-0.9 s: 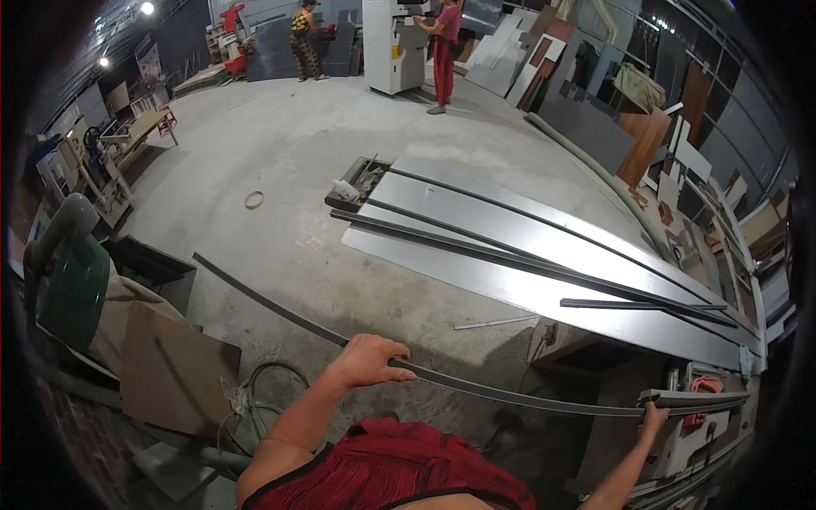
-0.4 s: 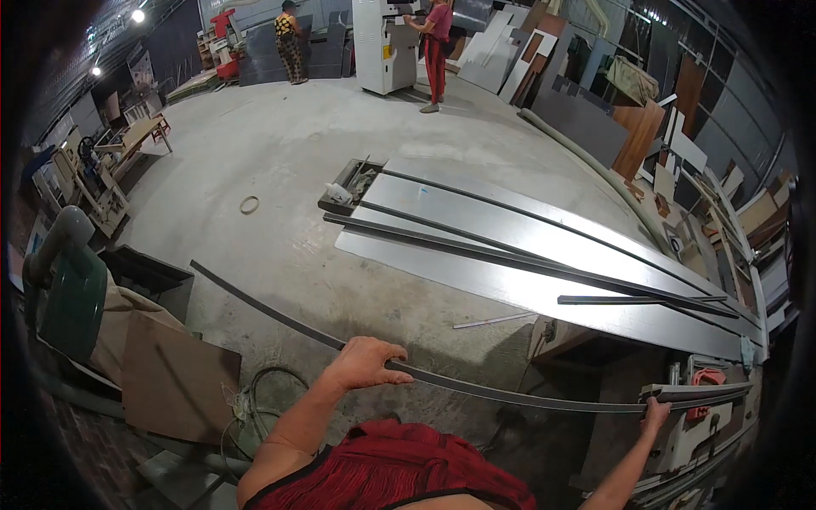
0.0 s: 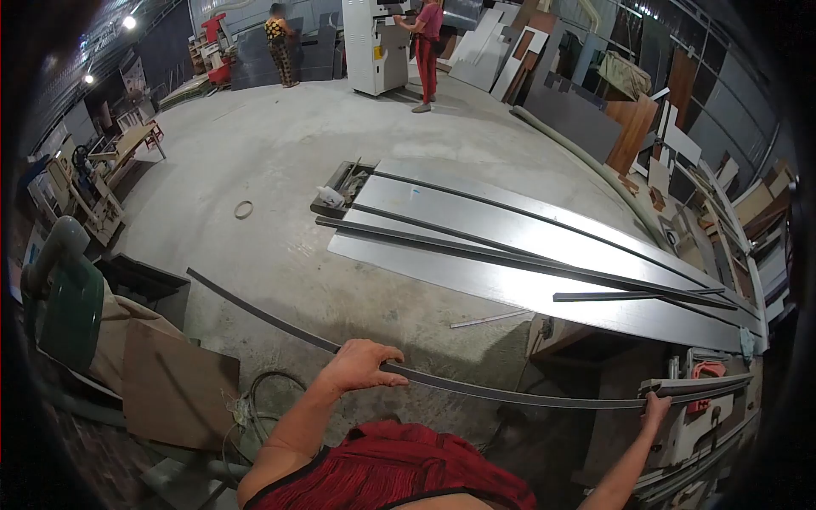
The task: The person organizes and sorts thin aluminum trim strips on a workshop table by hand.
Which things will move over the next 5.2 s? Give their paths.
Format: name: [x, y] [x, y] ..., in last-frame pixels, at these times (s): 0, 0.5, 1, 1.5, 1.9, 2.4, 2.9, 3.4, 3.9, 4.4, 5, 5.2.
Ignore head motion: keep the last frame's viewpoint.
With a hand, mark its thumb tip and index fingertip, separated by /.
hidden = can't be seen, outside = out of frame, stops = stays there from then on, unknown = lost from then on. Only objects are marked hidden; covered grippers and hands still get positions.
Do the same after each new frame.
long dark aluminum trim strip: [474, 390] [474, 391] [476, 390] [478, 390] [480, 390] [483, 390] [489, 391] [498, 391] [496, 392] [496, 391] [546, 393] [550, 393]
left hand: [406, 385]/[398, 359] [403, 385]/[399, 360] [404, 385]/[398, 360] [406, 385]/[400, 361] [409, 388]/[403, 364] [393, 382]/[395, 361] [384, 377]/[382, 356] [365, 370]/[363, 351] [369, 372]/[358, 350] [372, 371]/[356, 351] [408, 371]/[394, 354] [420, 374]/[412, 357]

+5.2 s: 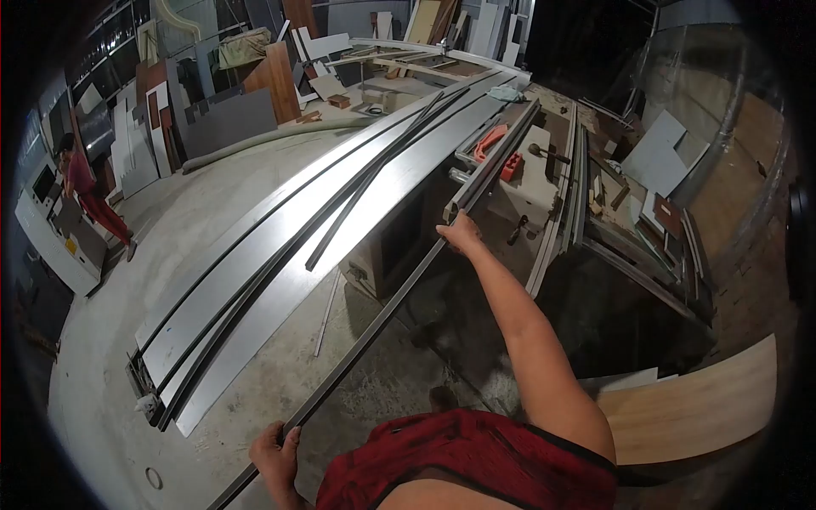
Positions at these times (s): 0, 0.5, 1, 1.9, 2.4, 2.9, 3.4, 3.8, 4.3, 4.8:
long dark aluminum trim strip: [379, 324] [394, 305] [412, 283] [438, 246] [429, 256] [427, 255] [421, 257] [425, 259] [433, 253] [428, 257]
left hand: [299, 432]/[283, 430] [325, 405]/[313, 401] [354, 375]/[344, 369] [312, 437]/[286, 421] [294, 450]/[279, 448] [293, 444]/[280, 440] [317, 404]/[307, 406] [337, 381]/[327, 382] [347, 379]/[336, 376] [302, 429]/[284, 412]
right hand: [439, 229]/[460, 215] [441, 229]/[467, 211] [439, 229]/[475, 209] [451, 220]/[472, 201] [455, 218]/[469, 204] [450, 217]/[477, 195] [438, 237]/[465, 215] [427, 247]/[455, 225] [436, 242]/[464, 218] [437, 241]/[462, 215]

